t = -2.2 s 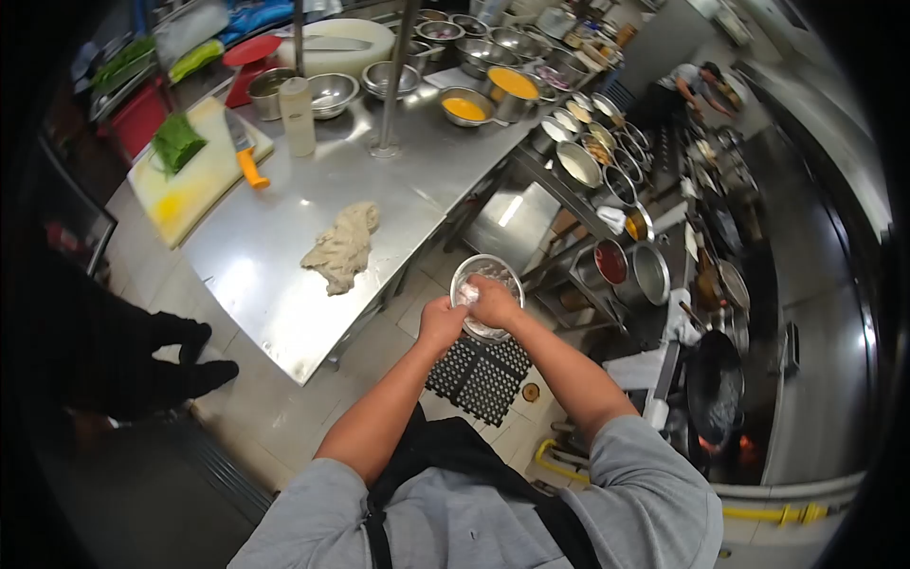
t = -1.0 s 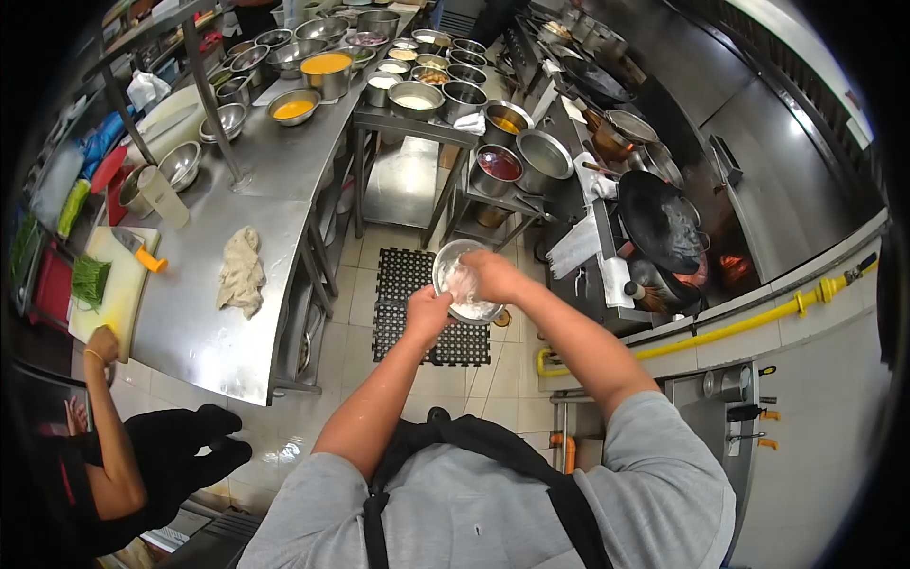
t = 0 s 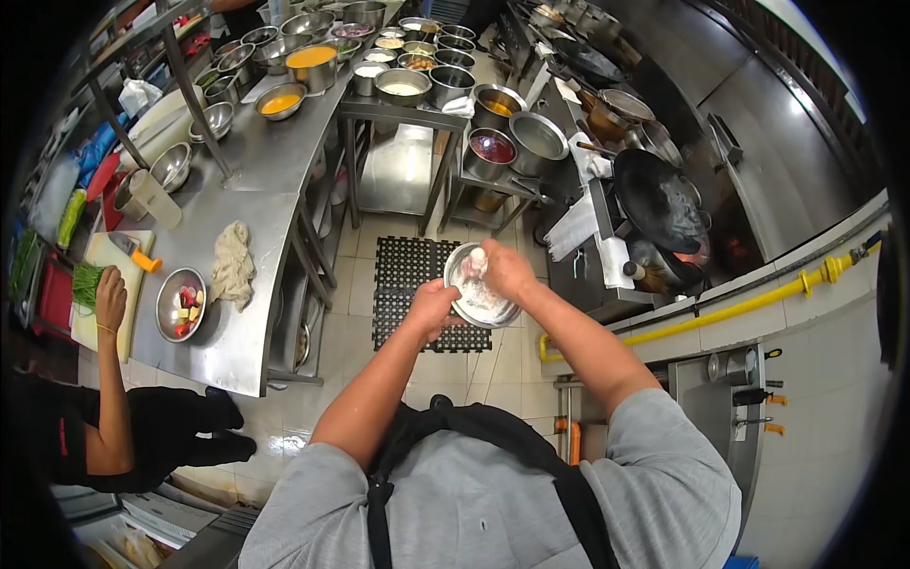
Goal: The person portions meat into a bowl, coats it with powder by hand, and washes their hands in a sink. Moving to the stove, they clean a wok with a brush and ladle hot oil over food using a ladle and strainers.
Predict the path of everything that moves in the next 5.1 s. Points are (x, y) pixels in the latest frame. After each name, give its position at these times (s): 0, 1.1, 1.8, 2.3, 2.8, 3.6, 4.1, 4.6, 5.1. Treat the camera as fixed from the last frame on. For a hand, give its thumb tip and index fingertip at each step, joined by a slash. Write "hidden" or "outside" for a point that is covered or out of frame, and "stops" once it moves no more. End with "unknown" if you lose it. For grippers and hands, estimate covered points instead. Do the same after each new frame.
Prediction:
steel mixing bowl: (482, 284) (482, 282) (489, 292) (432, 300) (318, 349) (305, 318) (390, 265) (441, 263) (457, 268)
powder-coated meat pieces: (479, 282) (474, 291) (485, 290) (425, 304) (314, 348) (304, 319) (382, 272) (436, 261) (437, 276)
left hand: (460, 293)/(467, 284) (457, 290)/(463, 282) (461, 299)/(467, 291) (413, 314)/(418, 306) (309, 360)/(310, 357) (298, 338)/(296, 331) (373, 282)/(376, 276) (423, 280)/(426, 269) (432, 282)/(437, 271)
right hand: (481, 275)/(481, 250) (487, 292)/(471, 264) (491, 292)/(491, 263) (439, 301)/(430, 294) (254, 320)/(251, 314) (284, 285)/(282, 282) (387, 286)/(368, 262) (436, 255)/(443, 234) (434, 289)/(424, 265)

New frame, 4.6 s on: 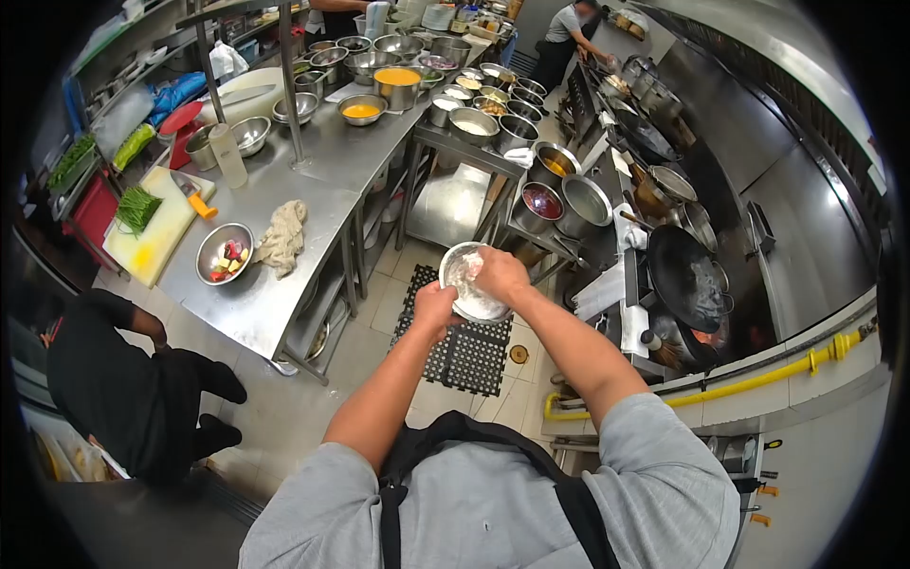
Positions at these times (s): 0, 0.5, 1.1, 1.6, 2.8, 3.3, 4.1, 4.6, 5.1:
steel mixing bowl: (476, 283) (490, 290) (490, 298) (482, 298) (495, 301) (467, 283) (434, 260) (417, 244) (360, 227)
powder-coated meat pieces: (472, 282) (470, 293) (483, 302) (480, 299) (488, 292) (464, 288) (430, 262) (416, 252) (358, 234)
left hand: (457, 294)/(461, 286) (465, 297)/(471, 289) (457, 298)/(463, 293) (463, 305)/(469, 300) (471, 309)/(478, 302) (452, 292)/(455, 291) (413, 265)/(419, 261) (395, 250)/(406, 245) (343, 240)/(349, 236)
right hand: (474, 276)/(484, 260) (464, 305)/(460, 281) (492, 321)/(469, 296) (497, 311)/(482, 277) (494, 294)/(497, 273) (458, 268)/(451, 272) (414, 270)/(440, 251) (402, 263)/(416, 242) (367, 219)/(370, 192)

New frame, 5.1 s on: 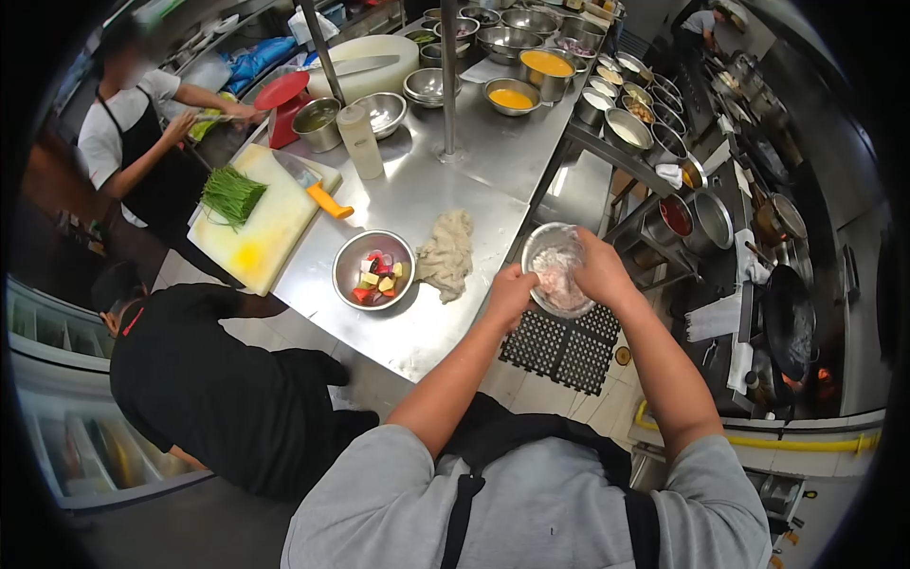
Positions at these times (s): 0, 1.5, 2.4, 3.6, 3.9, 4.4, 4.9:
left hand: (539, 281)/(545, 275) (738, 563)/(734, 561) (749, 531)/(745, 532) (745, 529)/(743, 534) (744, 530)/(744, 532) (724, 528)/(725, 526) (739, 526)/(739, 522)
right hand: (575, 267)/(575, 232) outside (751, 532)/(752, 528) (744, 531)/(745, 529) (744, 536)/(746, 533) (752, 551)/(757, 549) (723, 555)/(727, 556)

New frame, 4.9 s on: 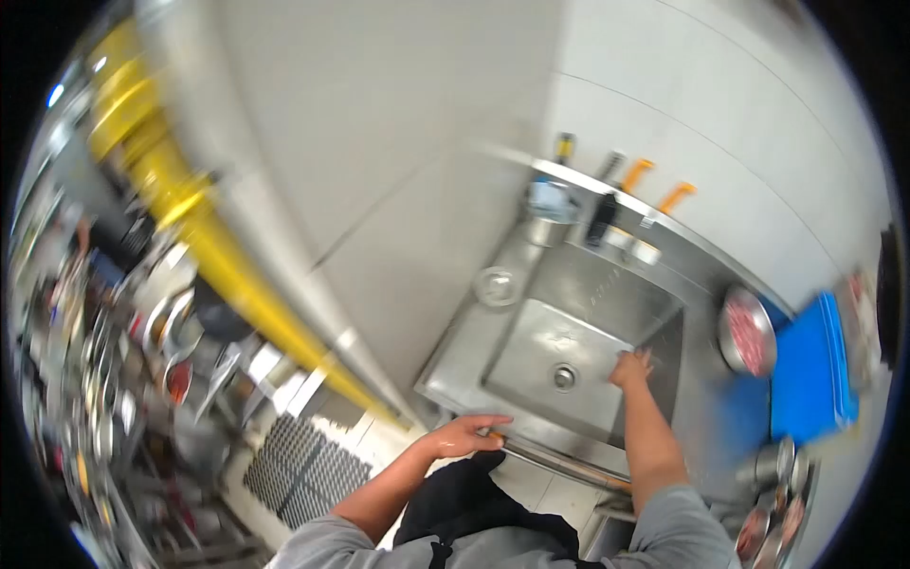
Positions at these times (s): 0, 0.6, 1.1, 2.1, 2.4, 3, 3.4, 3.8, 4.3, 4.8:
black two-handled wok: (225, 306) (225, 306) (225, 306) (289, 214) (310, 215) (320, 221) (321, 218) stops
bamboo wok brush: hidden (315, 336) (315, 336) (315, 336) (315, 336) (316, 328) (302, 317) (275, 280) (317, 209) (276, 220)
left hand: (501, 443)/(510, 418) (280, 553)/(275, 548) (186, 389)/(185, 377) (248, 272)/(244, 273) (266, 269)/(265, 271) (269, 269)/(269, 270) (259, 262)/(263, 257) (212, 250)/(215, 240) (194, 275)/(197, 271) (189, 269)/(192, 266)
right hand: (621, 360)/(630, 346) (292, 449)/(294, 425) (263, 406)/(279, 387) (340, 460)/(344, 462) (324, 441)/(329, 443) (285, 348)/(306, 362) (275, 325)/(287, 332) (240, 291)/(259, 296) (294, 223)/(312, 213) (270, 230)/(290, 219)

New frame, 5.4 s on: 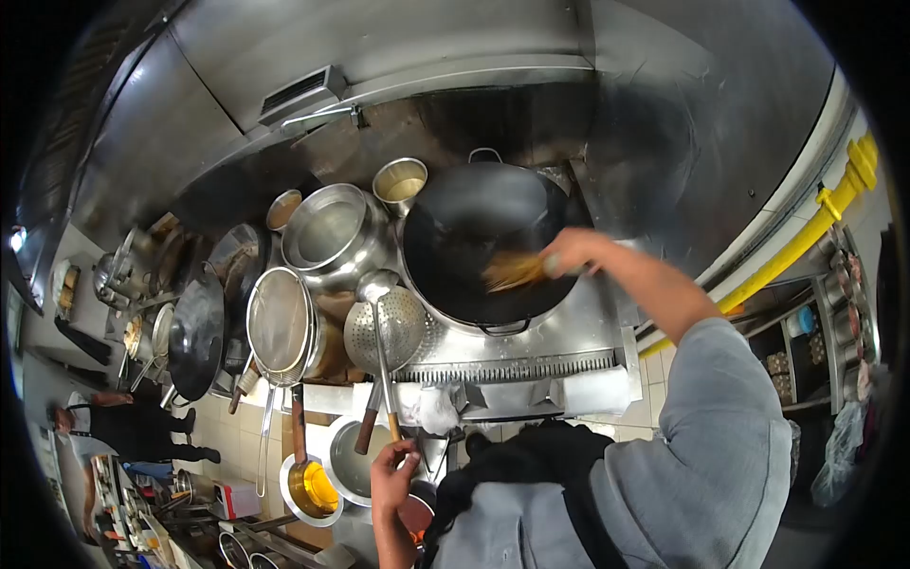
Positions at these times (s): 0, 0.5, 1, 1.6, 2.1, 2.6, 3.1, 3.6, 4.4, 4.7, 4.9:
bamboo wok brush: (526, 267) (577, 263) (495, 240) (603, 324) (598, 363) stops
steel ladle with wooden handle: (381, 339) (381, 339) (381, 339) (382, 352) (404, 319) (454, 273) (345, 303) (331, 336) (340, 317) (366, 298) (424, 270)
stacked pair of mesh strainers: (280, 324) (280, 324) (280, 324) (280, 324) (280, 324) (275, 331) (199, 319) (197, 327) (229, 348) (282, 309) (351, 268)
left hand: (418, 461)/(415, 450) (404, 462)/(400, 451) (430, 457)/(422, 442) (402, 449)/(393, 451) (269, 429)/(244, 416) (268, 420)/(308, 416) (247, 416)/(242, 411) (244, 415)/(239, 414) (275, 419)/(269, 418) (313, 404)/(310, 400) (353, 377)/(355, 372)
right hand: (560, 277)/(542, 258) (600, 267)/(587, 257) (522, 258)/(511, 235) (603, 371)/(620, 344) (400, 374)/(407, 372) (480, 380)/(473, 356) (346, 372)/(351, 370) (304, 362)/(310, 367) (318, 346)/(315, 361) (352, 327)/(335, 351) (421, 299)/(398, 321)

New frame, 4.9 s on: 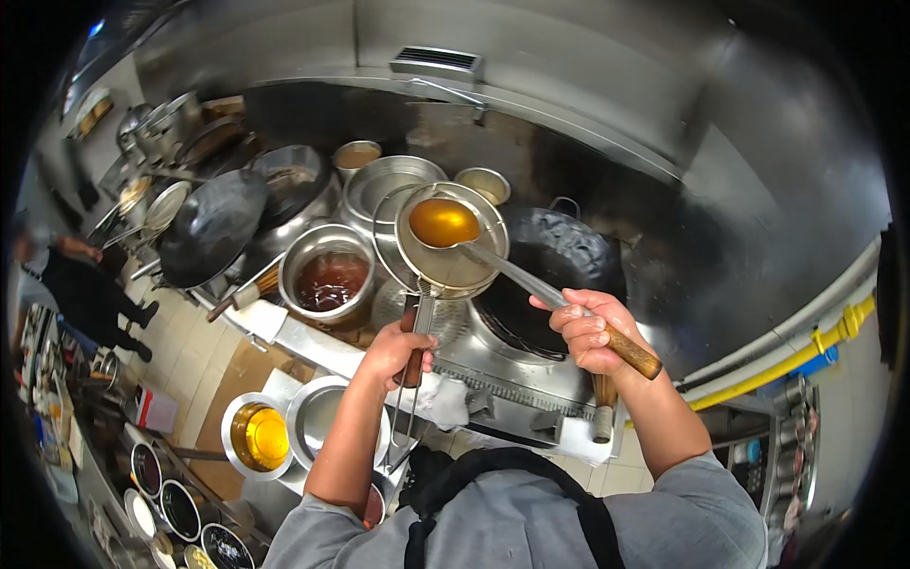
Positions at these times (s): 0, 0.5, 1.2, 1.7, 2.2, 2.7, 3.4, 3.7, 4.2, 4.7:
steel ladle with wooden handle: (515, 273) (598, 305) (470, 258) (364, 290) (383, 284) (479, 280) (604, 300) (545, 275) (369, 281) (381, 285)
stacked pair of mesh strainers: (444, 239) (552, 289) (552, 272) stops
left hand: (431, 338)/(431, 333) (518, 330)/(517, 339) (388, 378)/(384, 378) (350, 421)/(350, 419) (361, 417)/(359, 412) (384, 414)/(380, 407) (408, 414)/(404, 406) (393, 418)/(387, 410) (361, 424)/(358, 417) (361, 426)/(360, 422)
right hand: (571, 291)/(543, 301) (612, 335)/(612, 335) (527, 290)/(501, 289) (378, 313)/(381, 313) (411, 288)/(399, 299) (526, 292)/(504, 301) (615, 353)/(619, 330) (598, 316)/(571, 311) (383, 308)/(383, 306) (409, 290)/(396, 301)

